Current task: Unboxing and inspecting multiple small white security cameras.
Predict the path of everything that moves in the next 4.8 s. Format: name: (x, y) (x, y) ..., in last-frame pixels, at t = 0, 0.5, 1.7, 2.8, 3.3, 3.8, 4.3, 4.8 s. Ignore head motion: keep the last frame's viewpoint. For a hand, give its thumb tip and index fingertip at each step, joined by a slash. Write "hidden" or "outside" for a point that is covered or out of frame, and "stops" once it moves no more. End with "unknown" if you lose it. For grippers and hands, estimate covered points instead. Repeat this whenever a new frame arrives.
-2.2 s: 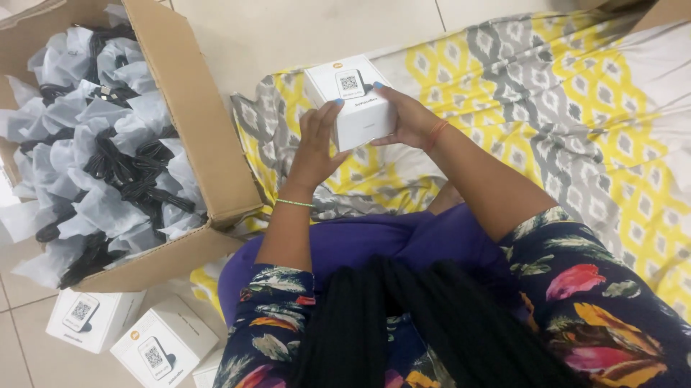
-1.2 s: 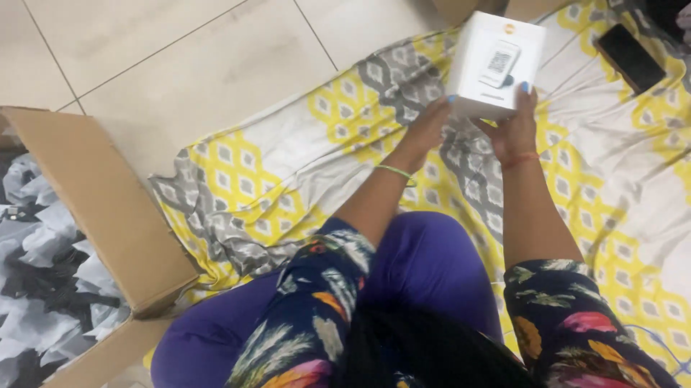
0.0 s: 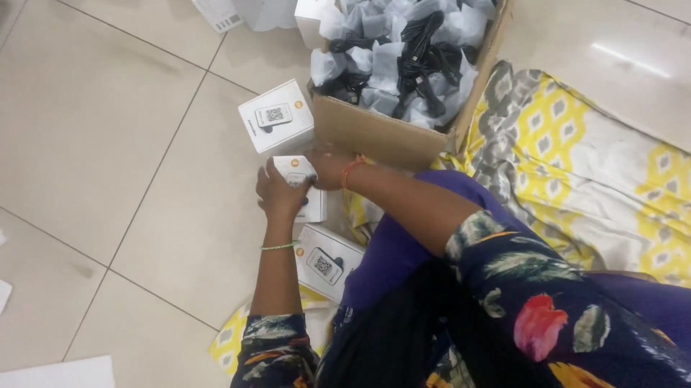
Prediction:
white product box with QR picture: (296, 183) (280, 155) (527, 103) (558, 115) (566, 110) (572, 102) (578, 100) (587, 104)
left hand: (309, 173)/(267, 153) (315, 179)/(259, 137) (528, 149)/(556, 101) (529, 113)/(527, 94) (545, 104)/(534, 99) (555, 92)/(541, 88) (538, 99)/(537, 83) (563, 119)/(582, 68)
right hand: (305, 178)/(297, 158) (305, 162)/(303, 122) (550, 124)/(537, 134) (553, 139)/(568, 100) (556, 143)/(577, 114) (559, 138)/(581, 102) (605, 128)/(595, 104) (651, 110)/(643, 93)

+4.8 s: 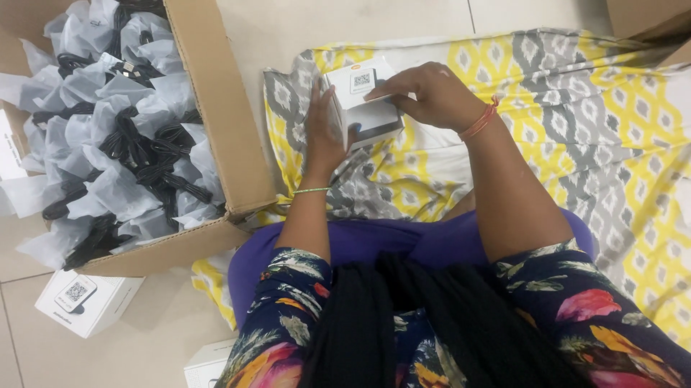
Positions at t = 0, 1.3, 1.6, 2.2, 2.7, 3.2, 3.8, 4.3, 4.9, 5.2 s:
white product box with QR picture: (364, 101) (381, 89) (386, 83) (373, 86) (395, 95) (378, 84) (377, 87) (385, 92) (385, 89) (373, 94)
coiled black cable: hidden hidden hidden (161, 137) (378, 149) hidden hidden hidden hidden hidden
adapter in translucent wrap: hidden hidden hidden hidden hidden hidden hidden (168, 98) (151, 108) (131, 121)
left hand: (356, 126)/(329, 86) (352, 95)/(351, 65) (359, 95)/(351, 66) (358, 98)/(350, 70) (367, 90)/(361, 70) (351, 89)/(347, 68) (346, 82)/(344, 64) (374, 106)/(351, 70) (367, 94)/(351, 69) (351, 89)/(341, 69)
right hand: (389, 101)/(370, 95) (391, 111)/(367, 90) (341, 144)/(317, 154) (179, 140)/(162, 129) (396, 156)/(358, 152) (361, 105)/(362, 101) (378, 115)/(357, 112) (183, 120)/(172, 123) (176, 129)/(155, 117) (162, 125)/(128, 105)

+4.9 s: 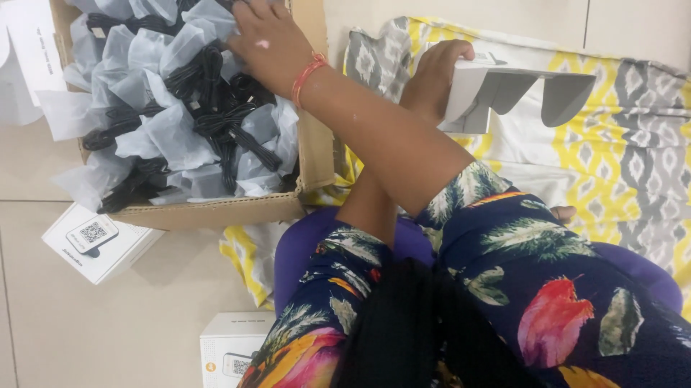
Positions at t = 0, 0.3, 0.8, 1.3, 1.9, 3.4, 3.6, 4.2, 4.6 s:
white product box with QR picture: (497, 91) (479, 91) (492, 81) (480, 82) (485, 82) (485, 89) (484, 89) (487, 86) (481, 83)
adapter in translucent wrap: (229, 32) (218, 44) (467, 141) hidden hidden hidden hidden hidden hidden
left hand: (471, 89)/(468, 56) (454, 78)/(456, 53) (461, 80)/(463, 50) (448, 68)/(455, 50) (456, 69)/(462, 51) (456, 70)/(462, 54) (459, 71)/(463, 55) (459, 73)/(466, 54) (455, 79)/(462, 56)
right hand: (244, 66)/(227, 44) (244, 59)/(217, 22) (479, 146)/(464, 112) (424, 106)/(434, 87) (436, 88)/(441, 73) (448, 92)/(443, 83) (448, 92)/(442, 86) (448, 95)/(442, 86) (452, 113)/(444, 104)

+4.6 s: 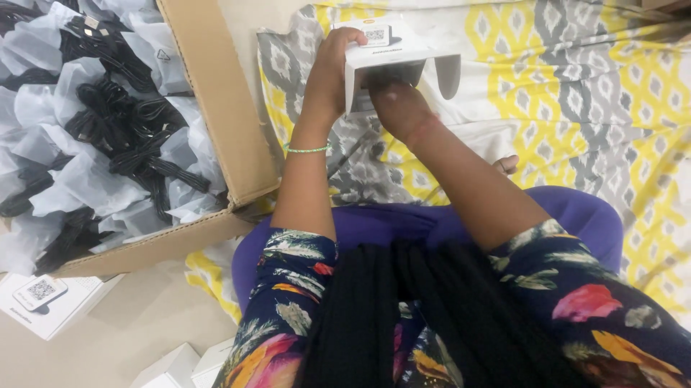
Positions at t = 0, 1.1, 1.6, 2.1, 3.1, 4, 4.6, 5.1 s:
white product box with QR picture: (389, 59) (385, 69) (368, 71) (388, 58) (372, 62) outside (678, 111) (678, 111)
left hand: (364, 62)/(359, 39) (350, 99)/(366, 59) (357, 123)/(346, 62) (351, 60)/(347, 48) (355, 107)/(339, 83) (627, 137)/(628, 114) (404, 28)/(402, 13) (123, 206)/(94, 197)
right hand: (382, 95)/(374, 88) (442, 65)/(437, 40) (399, 89)/(394, 58) (432, 50)/(424, 32) (389, 124)/(393, 64) outside (428, 91)/(446, 33) (155, 161)/(128, 153)

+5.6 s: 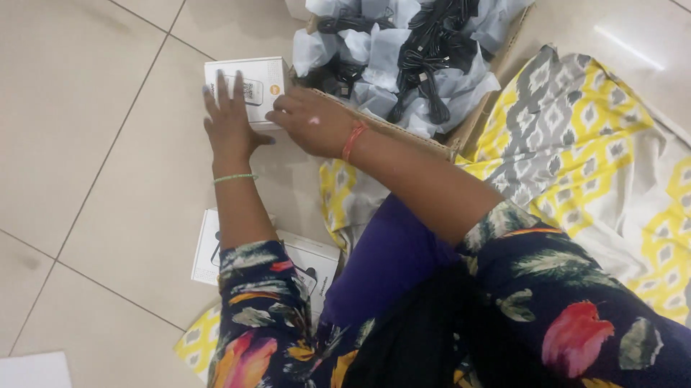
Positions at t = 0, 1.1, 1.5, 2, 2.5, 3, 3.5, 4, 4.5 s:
white product box with QR picture: (248, 93) (297, 92) outside (674, 123) outside outside outside outside outside
left hand: (271, 145)/(236, 72) (277, 133)/(240, 88) (643, 84)/(633, 24) (614, 107)/(613, 74) (613, 166)/(640, 93) (620, 144)/(660, 78) (640, 113)/(676, 92) (632, 129)/outside (646, 118)/(687, 94)
right hand: (292, 127)/(271, 116) (337, 154)/(341, 74) (626, 162)/outside (628, 179)/(684, 123) (682, 176)/(686, 142) outside outside (660, 183)/(658, 152) (679, 184)/(656, 169)

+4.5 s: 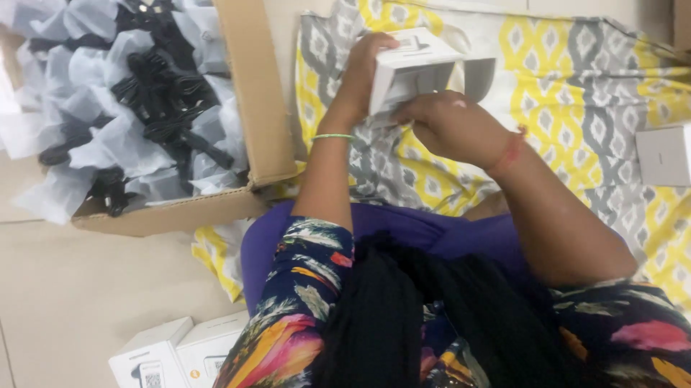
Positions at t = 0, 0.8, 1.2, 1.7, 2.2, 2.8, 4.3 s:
white product box with QR picture: (416, 73) (427, 77) (414, 80) (420, 73) (437, 63) (409, 64) (411, 82)
coiled black cable: hidden (194, 62) (417, 133) hidden hidden hidden hidden
adapter in translucent wrap: hidden hidden hidden hidden (199, 125) (204, 126) (396, 103)
left hand: (392, 71)/(395, 42) (417, 99)/(401, 53) (394, 73)/(393, 49) (395, 77)/(399, 49) (400, 74)/(397, 49) (402, 96)/(383, 39) (392, 79)/(395, 55)
right hand: (417, 124)/(397, 122) (213, 77)/(192, 52) (419, 134)/(399, 121) (395, 99)/(391, 98) (307, 120)/(300, 117) (231, 129)/(203, 123) (405, 102)/(405, 79)

